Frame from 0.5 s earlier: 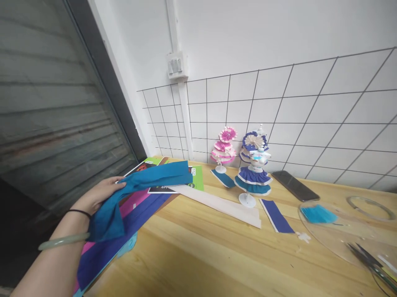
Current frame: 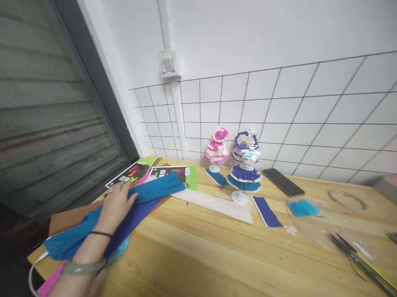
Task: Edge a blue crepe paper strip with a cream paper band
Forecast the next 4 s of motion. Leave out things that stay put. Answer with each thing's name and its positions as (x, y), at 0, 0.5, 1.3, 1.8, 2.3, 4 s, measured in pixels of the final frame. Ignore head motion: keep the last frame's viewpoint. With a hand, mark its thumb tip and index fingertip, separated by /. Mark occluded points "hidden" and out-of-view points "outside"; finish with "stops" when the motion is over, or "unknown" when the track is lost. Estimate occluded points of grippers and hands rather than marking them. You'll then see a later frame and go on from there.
teal crepe paper sheet: (99, 216) (165, 188) stops
long blue crepe paper strip: hidden hidden outside outside outside (237, 274)
left hand: (139, 194)/(134, 183) outside (259, 277)/(262, 271) (232, 276)/(236, 246) (214, 268)/(223, 249) (192, 239)/(199, 230)

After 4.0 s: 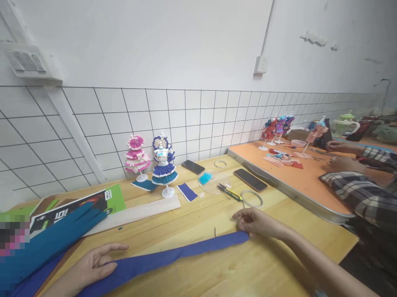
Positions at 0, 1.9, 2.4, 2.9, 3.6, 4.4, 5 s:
long blue crepe paper strip: (171, 256) hidden (175, 254) (171, 251) (188, 242) (198, 246) (198, 244)
white double-sided tape roll: (251, 199) (250, 200) (252, 195) (252, 195) (252, 195) (252, 195) (250, 189)
right hand: (238, 229)/(233, 221) (252, 202)/(252, 201) (234, 231)/(229, 221) (232, 226)/(231, 227) (244, 211)/(246, 216) (262, 219)/(264, 227) (252, 199)/(249, 201)

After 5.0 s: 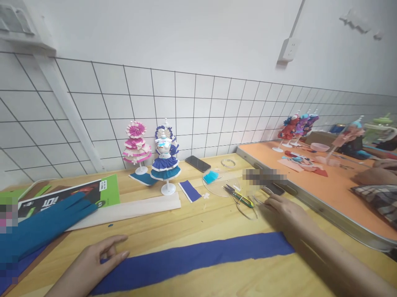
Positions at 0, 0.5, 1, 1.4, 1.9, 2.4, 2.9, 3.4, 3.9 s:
long blue crepe paper strip: (198, 256) (199, 253) (201, 252) (188, 259) (202, 253) (198, 241) (196, 242) stops
white double-sided tape roll: (265, 195) (245, 178) (243, 176) stops
left hand: (129, 250)/(129, 239) (128, 249)/(128, 240) (127, 249)/(128, 239) (124, 251)/(128, 239) (126, 246)/(130, 238) (133, 242)/(135, 234) (128, 240)/(128, 235) (125, 238)/(126, 237) (125, 237)/(125, 237)
right hand: (267, 208)/(264, 210) (249, 185)/(247, 182) unknown

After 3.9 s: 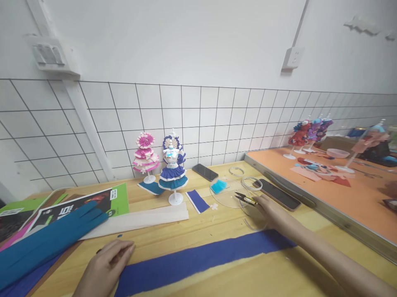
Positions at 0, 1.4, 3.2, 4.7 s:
white double-sided tape roll: (251, 184) (251, 184) (259, 177) (207, 230)
yellow and black thread snips: (248, 200) (242, 204) (244, 209) (244, 209)
left hand: (134, 249)/(134, 248) (124, 240)/(121, 246) (123, 239)/(114, 224) (146, 259)/(152, 269)
right hand: (255, 204)/(252, 207) (249, 208)/(244, 205) (262, 186)/(263, 189) (196, 246)/(202, 252)

